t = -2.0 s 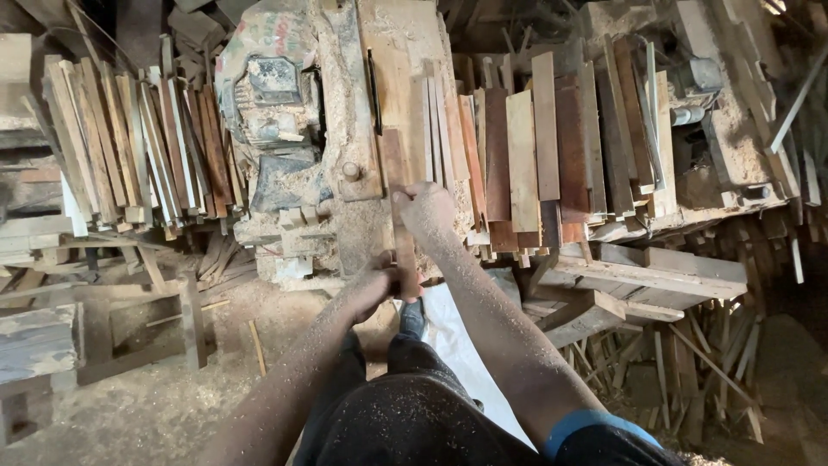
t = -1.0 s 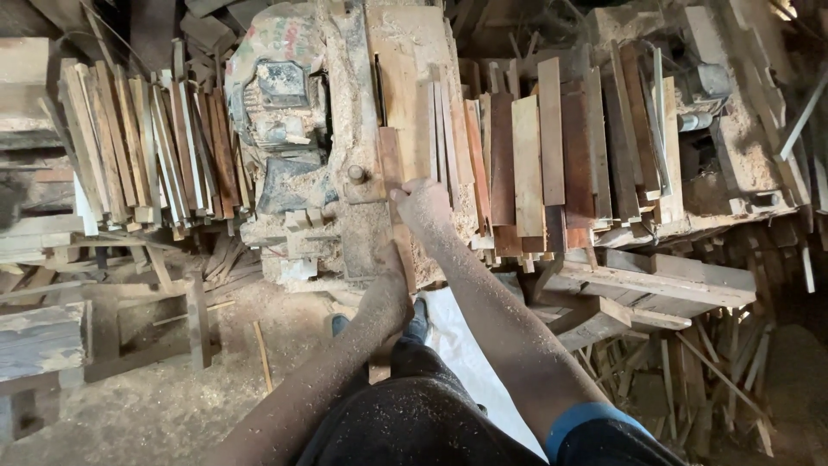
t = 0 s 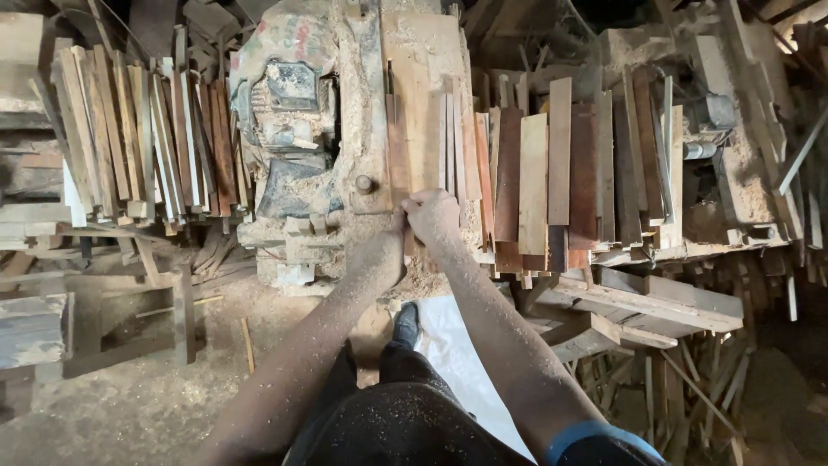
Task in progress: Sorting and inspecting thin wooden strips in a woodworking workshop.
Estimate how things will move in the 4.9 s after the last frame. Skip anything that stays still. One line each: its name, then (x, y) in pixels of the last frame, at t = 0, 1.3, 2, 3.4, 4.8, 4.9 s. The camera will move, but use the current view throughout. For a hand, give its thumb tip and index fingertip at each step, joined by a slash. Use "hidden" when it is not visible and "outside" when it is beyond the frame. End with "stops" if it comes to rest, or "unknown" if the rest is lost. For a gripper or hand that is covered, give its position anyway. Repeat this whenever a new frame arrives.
reddish-brown wooden slat: (401, 179) (423, 239) (401, 223) (400, 144) (436, 153) (441, 151)
left hand: (406, 263)/(403, 230) (404, 251)/(415, 283) (406, 292)/(392, 263) (394, 224)/(393, 199) (443, 228)/(422, 215) (452, 212)/(428, 191)
right hand: (396, 208)/(401, 203) (415, 236)/(407, 215) (388, 215)/(395, 211) (395, 176)/(396, 177) (456, 201)/(462, 203) (456, 192)/(462, 195)

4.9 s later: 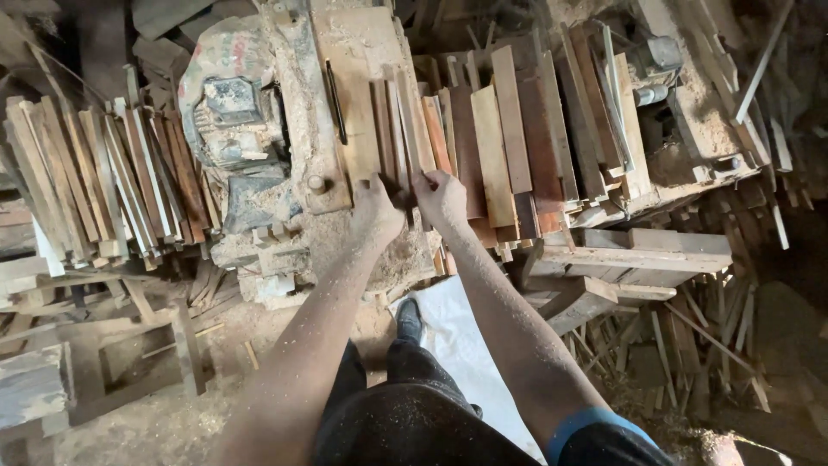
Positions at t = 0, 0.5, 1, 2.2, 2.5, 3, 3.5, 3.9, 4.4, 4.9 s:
thin brown wooden strip: (415, 136) (402, 145) (365, 222) (367, 204) (367, 205) (367, 219) (352, 206) (346, 186) (341, 163) (336, 132)
left hand: (407, 196)/(382, 181) (400, 206)/(390, 181) (368, 247)/(368, 255) (378, 272)/(372, 254) (381, 268)/(376, 252) (383, 275)/(383, 273) (380, 299)/(354, 252) (363, 289)/(355, 238) (358, 250)/(352, 203) (360, 215)/(347, 177)
right hand: (411, 177)/(418, 179) (411, 185)/(415, 187) (367, 233)/(373, 239) (380, 197)/(419, 175) (412, 192)/(433, 174) (354, 205)/(355, 199) (348, 200)/(350, 194) (342, 185)/(345, 179) (351, 198)/(353, 196) (349, 162)/(349, 162)

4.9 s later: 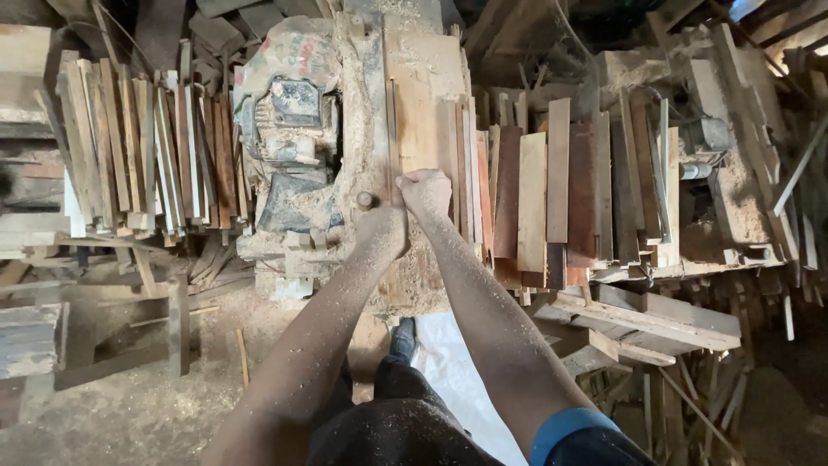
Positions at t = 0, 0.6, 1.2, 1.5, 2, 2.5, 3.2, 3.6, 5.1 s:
thin brown wooden strip: (393, 149) (405, 247) (408, 247) (399, 239) (396, 216) (393, 180) (393, 144) (398, 210) (462, 187)
left hand: (400, 235)/(394, 195) (420, 301)/(407, 323) (413, 306)/(407, 294) (422, 332)/(397, 274) (398, 320)/(399, 260) (399, 273)/(398, 225) (397, 219)/(396, 182) (405, 300)/(394, 261) (470, 251)/(452, 249)
right hand: (398, 179)/(397, 179) (421, 260)/(405, 244) (396, 234)/(401, 226) (390, 225)/(395, 218) (392, 203)/(394, 200) (392, 231)/(397, 225) (397, 192)/(389, 191) (409, 278)/(399, 276) (460, 252)/(459, 243)

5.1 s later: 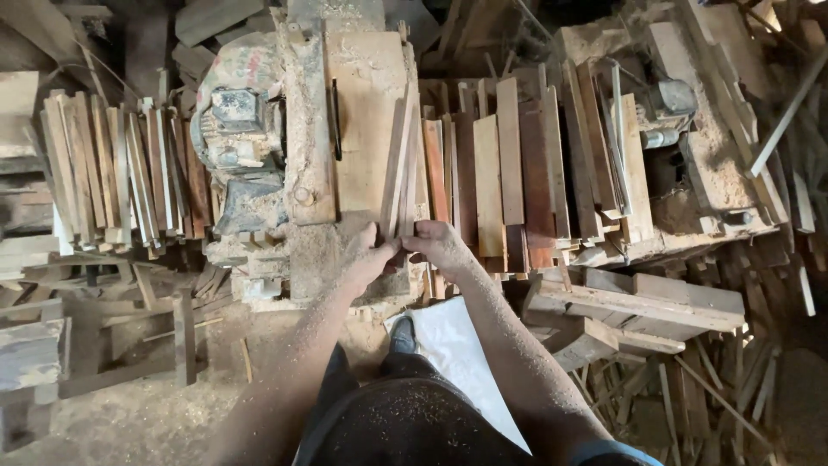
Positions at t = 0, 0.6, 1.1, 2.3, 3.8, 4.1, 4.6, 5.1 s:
bunch of thin wooden strips: (404, 168) (161, 169) (146, 168) stops
light brown wooden plank: (510, 150) (510, 150) (510, 150) (510, 150) (450, 141) (395, 202) (367, 231) (358, 227)
left hand: (401, 236)/(388, 237) (185, 258)/(186, 250) (152, 227)/(155, 228) (265, 212)/(273, 195) (460, 210)/(451, 212) (399, 253)/(390, 260) (355, 291)/(348, 282) (358, 319)/(338, 258)
right hand: (399, 239)/(402, 232) (191, 261)/(196, 249) (168, 231)/(176, 227) (291, 211)/(291, 186) (456, 218)/(459, 212) (399, 191)/(405, 188) (381, 220)/(384, 205) (365, 205)/(366, 201)

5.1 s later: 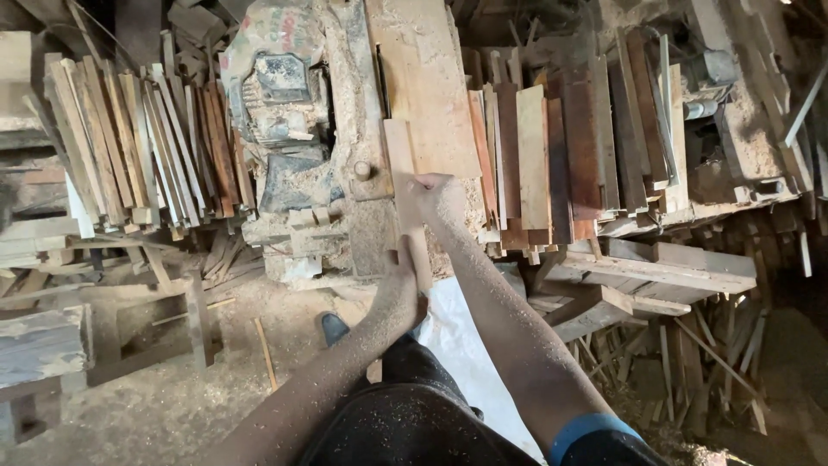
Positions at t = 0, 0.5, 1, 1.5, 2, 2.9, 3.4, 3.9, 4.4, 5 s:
light brown wooden plank: (406, 205) (408, 187) (402, 154) (401, 137) (397, 121) (420, 200) (411, 207) (404, 198) (400, 184) (394, 150)
left hand: (428, 297)/(405, 236) (411, 279)/(406, 226) (410, 251)/(401, 199) (412, 230)/(400, 183) (400, 201)/(397, 165) (403, 219)/(412, 243) (416, 258)/(408, 250) (422, 286)/(404, 225) (409, 273)/(400, 222) (407, 241)/(394, 184)
right hand: (408, 182)/(408, 177) (408, 165)/(408, 161) (415, 187)/(414, 183) (411, 170)/(410, 166) (406, 153)/(406, 149) (422, 196)/(417, 182) (412, 191)/(411, 191) (405, 179)/(405, 175) (396, 167)/(398, 163) (401, 188)/(404, 184)

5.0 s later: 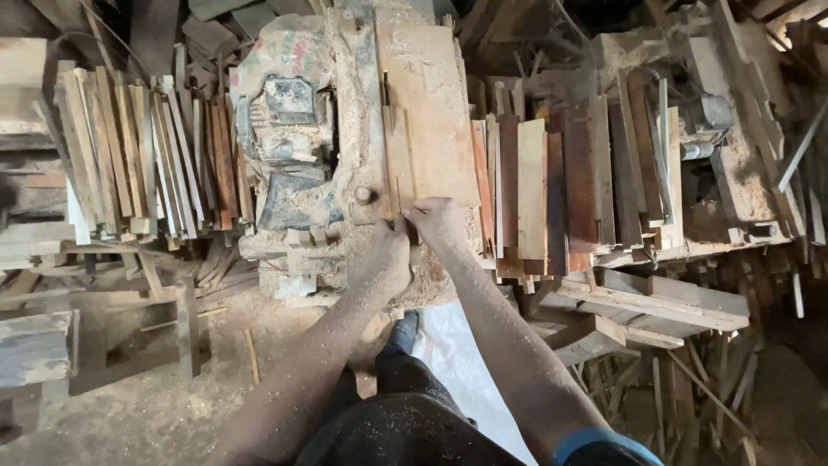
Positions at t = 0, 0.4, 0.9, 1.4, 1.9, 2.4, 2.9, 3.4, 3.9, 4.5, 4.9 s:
light brown wooden plank: (399, 179) (399, 162) (400, 141) (417, 245) (287, 192) (92, 168) (69, 120) (48, 126) hidden hidden hidden
pale yellow wooden plank: (532, 189) (532, 189) (532, 189) (532, 189) (532, 189) (532, 189) (532, 189) (532, 189) (532, 189) (532, 169) (537, 166)
left hand: (407, 272)/(397, 213) (400, 248)/(400, 205) (402, 225)/(403, 182) (415, 291)/(406, 284) (302, 241)/(299, 219) (130, 219)/(126, 214) (124, 191)/(112, 181) (192, 169)/(184, 150) (466, 204)/(458, 181) (520, 230)/(503, 216) (508, 211)/(499, 198)
right hand: (403, 212)/(406, 208) (399, 193)/(400, 190) (397, 170)/(401, 168) (417, 270)/(422, 258) (312, 214)/(315, 204) (145, 197)/(155, 190) (128, 173)/(138, 153) (210, 168)/(218, 138) (462, 190)/(482, 176) (543, 218)/(542, 214) (522, 205)/(528, 200)

